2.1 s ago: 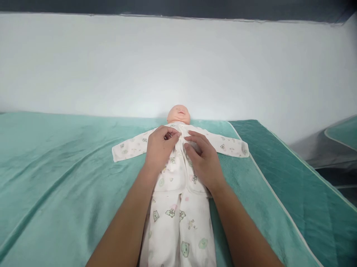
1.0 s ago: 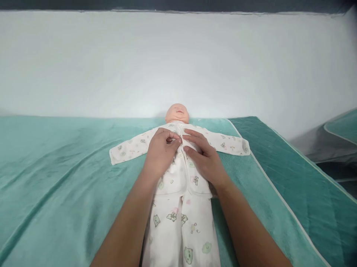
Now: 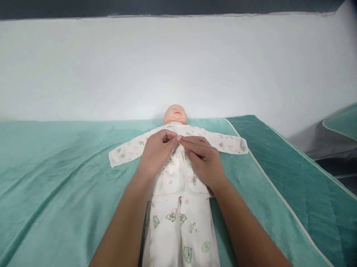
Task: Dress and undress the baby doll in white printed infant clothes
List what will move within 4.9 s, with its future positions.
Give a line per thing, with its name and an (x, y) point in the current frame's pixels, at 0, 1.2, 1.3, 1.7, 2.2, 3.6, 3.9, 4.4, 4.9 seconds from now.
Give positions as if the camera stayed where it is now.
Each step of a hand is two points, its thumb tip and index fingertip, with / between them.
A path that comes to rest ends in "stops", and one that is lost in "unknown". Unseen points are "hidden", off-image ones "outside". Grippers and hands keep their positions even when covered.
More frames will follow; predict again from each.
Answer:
left hand: (180, 137)/(179, 141) (180, 142)/(180, 144) (180, 142)/(180, 143) (180, 140)/(178, 143) (178, 138)/(178, 141) (182, 156)/(178, 163) (184, 155)/(182, 160) stops
right hand: (188, 149)/(176, 141) (189, 148)/(184, 144) (190, 147)/(184, 143) (188, 147)/(182, 144) (187, 148)/(180, 144) (187, 157)/(196, 167) (181, 157)/(187, 168) (185, 151)/(189, 164) (185, 147)/(189, 159)

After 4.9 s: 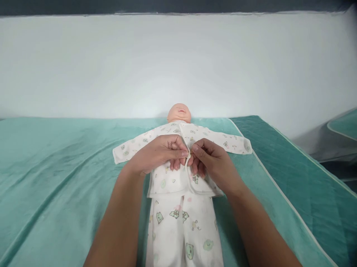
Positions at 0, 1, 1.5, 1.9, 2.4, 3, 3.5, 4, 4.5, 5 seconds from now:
left hand: (190, 153)/(185, 157) (189, 155)/(188, 156) (189, 155)/(186, 155) (189, 154)/(186, 160) (190, 157)/(186, 159) (185, 157)/(187, 160) (185, 157)/(187, 152) (182, 160)/(185, 153) (188, 157)/(184, 162) (171, 127)/(175, 130)
right hand: (190, 144)/(194, 157) (192, 144)/(194, 156) (191, 145)/(193, 156) (191, 145)/(194, 156) (191, 146)/(194, 156) (191, 144)/(193, 156) (191, 145)/(193, 156) (188, 149)/(192, 152) (191, 147)/(194, 151) (203, 142)/(203, 140)

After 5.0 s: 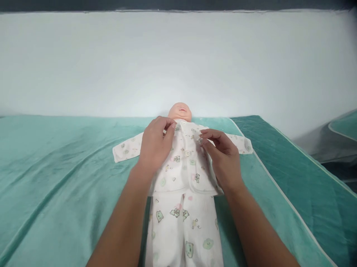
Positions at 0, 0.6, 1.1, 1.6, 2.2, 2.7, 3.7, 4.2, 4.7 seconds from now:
left hand: (172, 125)/(176, 129) (179, 130)/(184, 123) (178, 130)/(183, 126) (178, 130)/(182, 124) (178, 131)/(183, 124) (165, 131)/(170, 125) (116, 155)/(121, 144) (115, 152)/(117, 144) (115, 154)/(109, 141)
right hand: (204, 141)/(204, 139) (189, 147)/(185, 133) (188, 148)/(185, 134) (185, 133)/(179, 127) (184, 135)/(177, 128) (208, 132)/(205, 127) (246, 149)/(246, 144) (257, 151)/(257, 146) (255, 153)/(252, 143)

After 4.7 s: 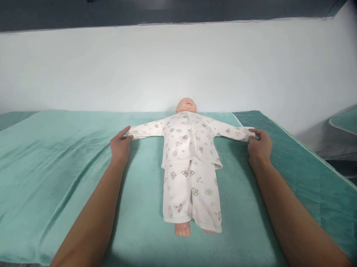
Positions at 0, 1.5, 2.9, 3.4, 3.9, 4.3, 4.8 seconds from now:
white printed baby pants: (191, 193) (191, 193) (191, 189) (191, 187) (193, 191) (192, 181) (192, 183)
left hand: (133, 137)/(128, 127) (126, 137)/(125, 132) (169, 237)/(171, 242) (168, 231)/(171, 228) (172, 236)/(178, 228) (200, 232)/(209, 220) (199, 225)/(205, 229)
right hand: (250, 138)/(249, 131) (239, 137)/(239, 132) (203, 235)/(194, 234) (200, 229)/(197, 228) (218, 241)/(206, 236) (221, 231)/(217, 218) (216, 236)/(219, 234)

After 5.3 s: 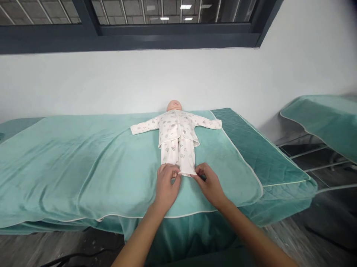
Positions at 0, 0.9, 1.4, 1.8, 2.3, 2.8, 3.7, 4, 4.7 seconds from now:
left hand: (178, 173)/(181, 174) (173, 178)/(175, 175) (173, 180)/(175, 175) (157, 175)/(160, 171) (160, 150)/(158, 145) (155, 144)/(157, 144) (158, 147)/(160, 147) stops
right hand: (193, 174)/(196, 174) (195, 175)/(197, 175) (196, 177)/(196, 177) (202, 172)/(201, 171) (196, 145)/(198, 140) (195, 141)/(195, 142) (179, 138)/(177, 138) (177, 138)/(174, 137) (183, 141)/(177, 141)

